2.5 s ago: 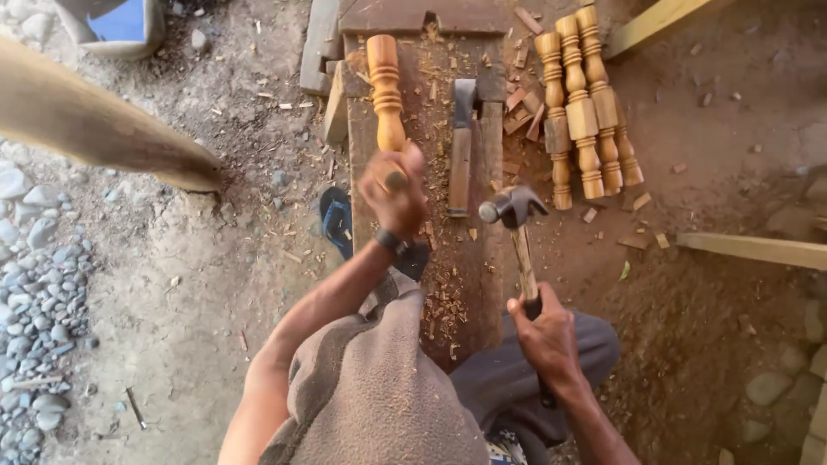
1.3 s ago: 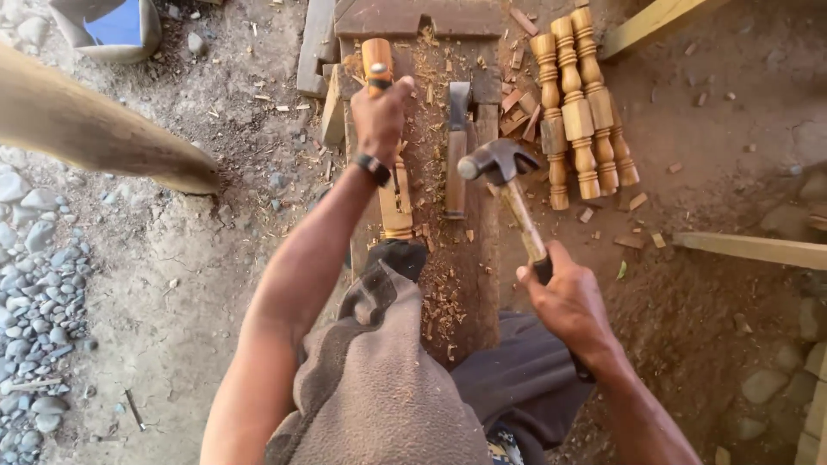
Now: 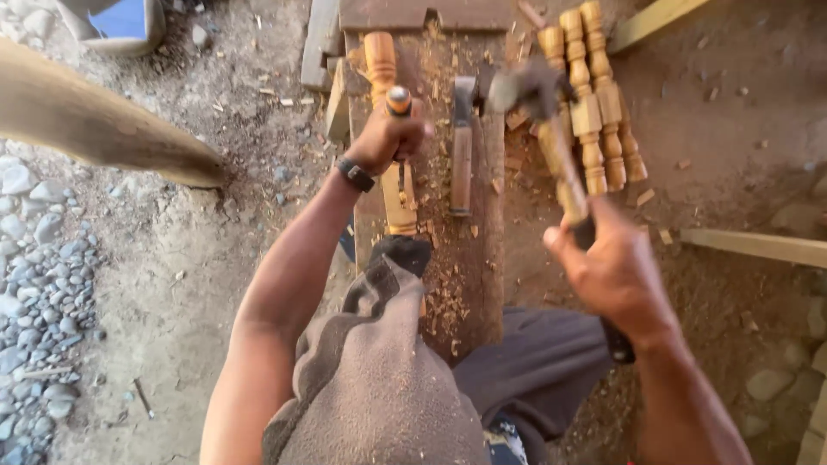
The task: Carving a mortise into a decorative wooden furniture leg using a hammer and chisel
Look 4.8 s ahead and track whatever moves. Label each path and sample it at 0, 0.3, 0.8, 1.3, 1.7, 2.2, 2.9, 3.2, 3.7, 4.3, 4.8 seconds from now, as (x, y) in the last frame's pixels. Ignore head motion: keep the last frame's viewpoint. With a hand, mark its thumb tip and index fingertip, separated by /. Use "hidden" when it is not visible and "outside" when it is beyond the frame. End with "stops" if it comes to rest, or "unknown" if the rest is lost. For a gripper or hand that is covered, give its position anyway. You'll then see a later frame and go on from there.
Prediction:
claw hammer with wooden handle: (558, 161) (494, 85) (536, 254) (560, 384) (559, 368) (554, 362) (553, 341) (707, 195) (743, 176) (511, 234) (542, 292)
narrow chisel with orange and black handle: (399, 132) (412, 159) (386, 119) (420, 141) (361, 133) (383, 130) (417, 179) (435, 194) (428, 178) (411, 125) (433, 261)
left hand: (426, 128)/(417, 128) (442, 165)/(430, 147) (407, 72)/(402, 87) (446, 155)/(432, 152) (381, 134)/(365, 134) (400, 142)/(394, 112) (446, 174)/(438, 179) (465, 195)/(444, 204) (452, 193)/(438, 194) (440, 119)/(429, 128) (458, 289)/(449, 287)
right hand: (546, 243)/(563, 238) (533, 184)/(539, 133) (527, 299)/(537, 303) (544, 415)/(550, 419) (544, 400)/(552, 399) (540, 396)/(546, 399) (538, 381)/(545, 379) (605, 263)/(624, 264) (629, 243)/(656, 251) (518, 288)/(528, 285) (529, 339)/(535, 345)

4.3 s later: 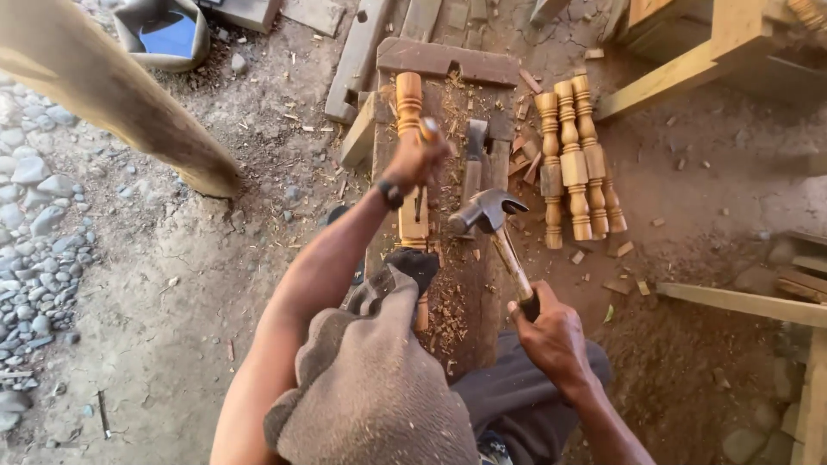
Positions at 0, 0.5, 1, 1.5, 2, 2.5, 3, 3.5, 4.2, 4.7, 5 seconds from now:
claw hammer with wooden handle: (509, 258) (535, 316) (561, 425) (491, 355) (501, 361) (536, 398) (537, 401) (536, 402) (536, 401) (539, 362) (697, 233)
narrow chisel with orange and black handle: (424, 152) (432, 280) (435, 279) (435, 279) (434, 279) (432, 281) (423, 297) (370, 155) (401, 188) (417, 185) (423, 197)
left hand: (450, 149)/(439, 156) (455, 309)/(446, 306) (463, 283)/(450, 289) (462, 285)/(446, 291) (446, 299)/(445, 294) (452, 304)/(447, 299) (423, 328)/(416, 322) (391, 155)/(381, 146) (422, 168)/(412, 178) (445, 180)/(437, 191) (450, 194)/(439, 204)
right hand: (513, 309)/(522, 307) (520, 361)/(526, 368) (511, 400)/(527, 391) (492, 377)/(512, 378) (502, 376)/(521, 385) (538, 414)/(529, 432) (535, 419)/(530, 427) (534, 419)/(529, 430) (535, 418)/(530, 432) (519, 384)/(530, 393) (660, 234)/(669, 206)

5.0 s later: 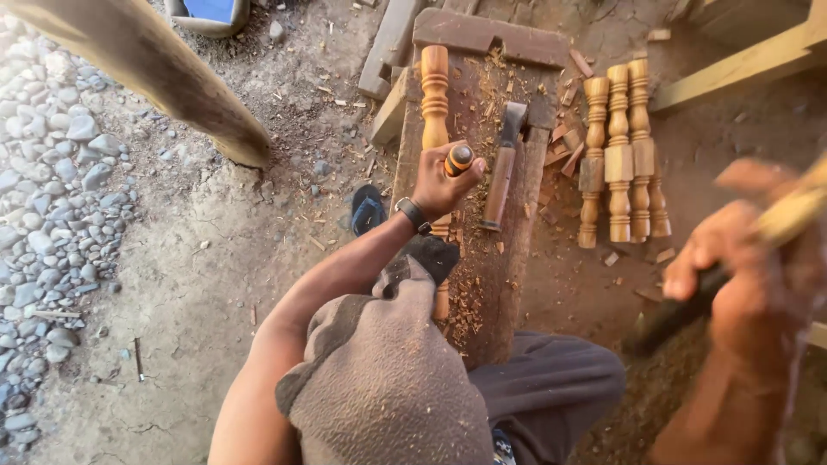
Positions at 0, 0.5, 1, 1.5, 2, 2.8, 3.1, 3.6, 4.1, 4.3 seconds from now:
claw hammer with wooden handle: (775, 226) (687, 112) (750, 149) (576, 149) (535, 275) (581, 332) (509, 275) (545, 303) (550, 391) (556, 394)
narrow chisel with orange and black handle: (454, 167) (454, 166) (457, 166) (457, 166) (440, 149) (435, 182) (441, 237) (396, 168) (436, 275) (452, 219)
left hand: (483, 165)/(469, 175) (484, 166)/(471, 173) (484, 166)/(470, 173) (483, 172)/(473, 176) (465, 144)/(454, 149) (459, 170)/(456, 196) (470, 269)/(475, 256) (390, 134)/(397, 143) (433, 328)/(428, 307) (476, 257)/(464, 249)
right hand: (728, 224)/(743, 192) (649, 163)/(671, 174) (651, 187)/(671, 199) (578, 214)/(588, 238) (536, 318)/(542, 322) (547, 368)/(562, 376) (539, 311)/(542, 306) (557, 336)/(564, 337) (532, 416)/(537, 423) (537, 422)/(539, 428)

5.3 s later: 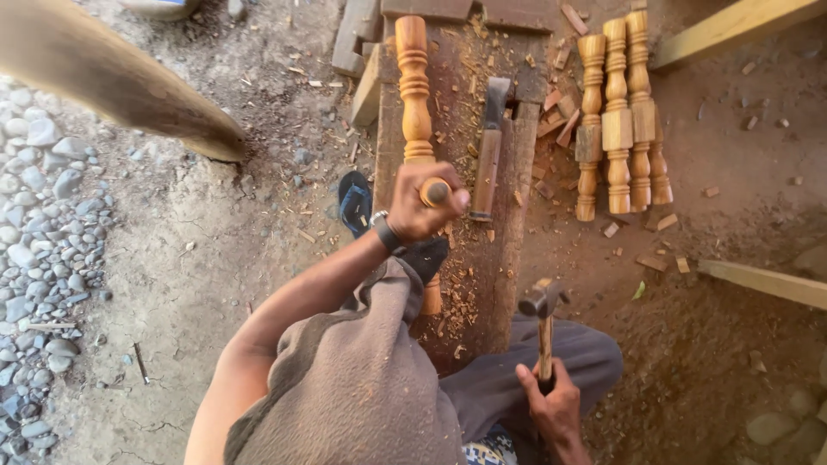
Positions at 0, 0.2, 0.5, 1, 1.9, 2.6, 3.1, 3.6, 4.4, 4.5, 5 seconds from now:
claw hammer with wooden handle: (545, 338) (593, 260) (634, 168) (497, 202) (550, 365) (562, 371) (559, 360) stops
narrow chisel with orange and black handle: (433, 194) (449, 190) (463, 182) (435, 177) (500, 84) (466, 137) stops
wide chisel with wooden handle: (490, 149) (490, 149) (490, 149) (490, 149) (490, 149) (490, 149) (490, 149) (497, 153) (475, 127) stops
left hand: (463, 199)/(456, 201) (477, 194)/(459, 200) (492, 185)/(479, 188) (475, 188)/(469, 185) (504, 127)/(515, 121) (417, 239)/(385, 263) (432, 239)/(440, 201) (477, 204)/(498, 195) (517, 146)/(516, 122) stops
right hand: (523, 372)/(533, 382) (563, 302)/(581, 310) (596, 235)/(593, 251) (530, 269)/(539, 224) (546, 389)/(550, 403) (555, 389)/(558, 406) (556, 383)/(561, 403) (556, 381)/(555, 410) (555, 374)/(558, 397) stops

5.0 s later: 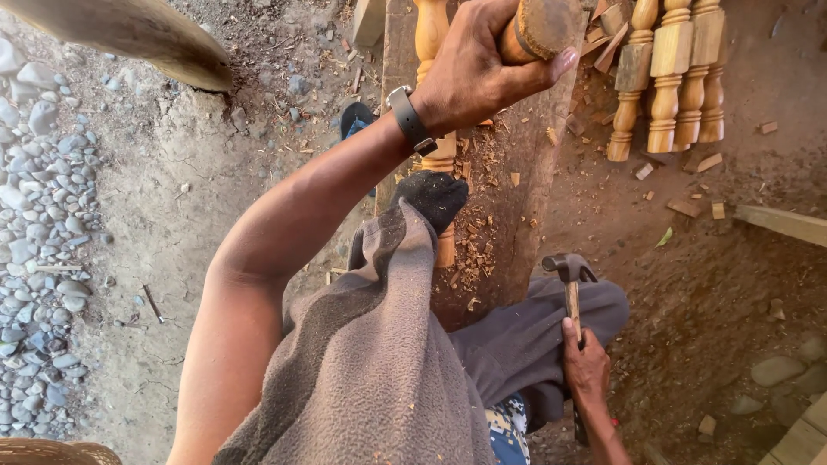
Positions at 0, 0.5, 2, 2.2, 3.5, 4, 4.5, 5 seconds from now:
claw hammer with wooden handle: (572, 304) (573, 304) (571, 152) (735, 187) (573, 170) (581, 183) (608, 206) (619, 230)
wide chisel with wooden handle: (530, 39) (534, 36) (563, 70) (554, 86) (534, 51) (555, 53) (539, 44) (580, 122)
left hand: (570, 68)/(565, 31) (564, 72)/(567, 28) (531, 125)/(521, 103) (527, 114)/(520, 106) (531, 68)/(522, 69) (554, 86)/(546, 89) (551, 103)/(527, 96) (556, 154)/(577, 118)
right hand: (568, 324)/(568, 338) (569, 325)/(567, 339) (588, 222)/(604, 208) (657, 215)/(673, 223) (583, 232)/(598, 232) (585, 247)/(599, 240) (591, 254)/(607, 267) (595, 271)/(610, 286)

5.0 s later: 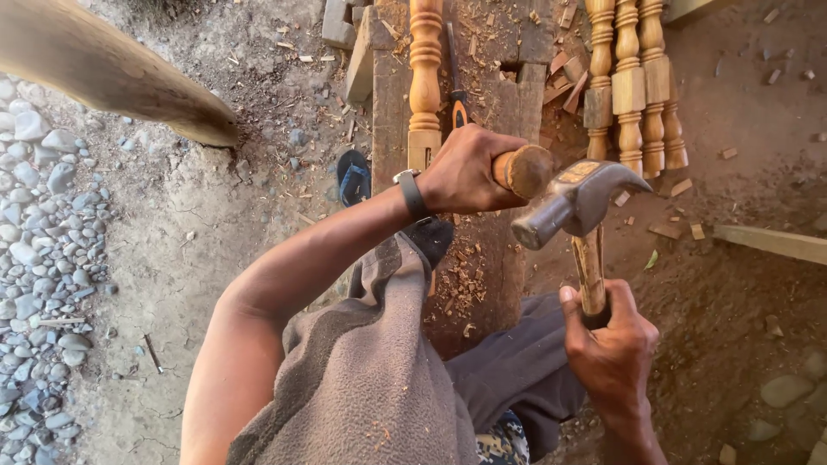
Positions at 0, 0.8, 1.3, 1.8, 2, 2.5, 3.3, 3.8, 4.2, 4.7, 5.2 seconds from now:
claw hammer with wooden handle: (588, 256) (575, 254) (576, 247) (590, 228) (551, 206) (641, 231) (531, 230) (595, 251) (572, 259) (567, 258) (557, 249)
wide chisel with wooden handle: (512, 171) (505, 139) (503, 147) (491, 160) (472, 149) (460, 163) (447, 221) (430, 60) (394, 106) (388, 104) (387, 147)
left hand: (525, 192)/(540, 161) (525, 168)/(519, 153) (521, 174)/(508, 160) (512, 188)/(513, 172) (497, 192)/(491, 174) (483, 190)/(480, 178) (474, 224)/(455, 221) (483, 89)/outside (429, 98)/(421, 98) (423, 96)/(418, 95) (420, 137)/(404, 123)
right hand: (570, 294)/(585, 307) (565, 296)/(580, 303) (566, 295)/(578, 303) (573, 266)/(583, 275) (560, 270)/(575, 264) (606, 264)/(625, 273) (549, 272)/(555, 279) (568, 300)/(581, 315) (548, 311)/(560, 318) (546, 311)/(557, 313) (538, 304)/(551, 306)

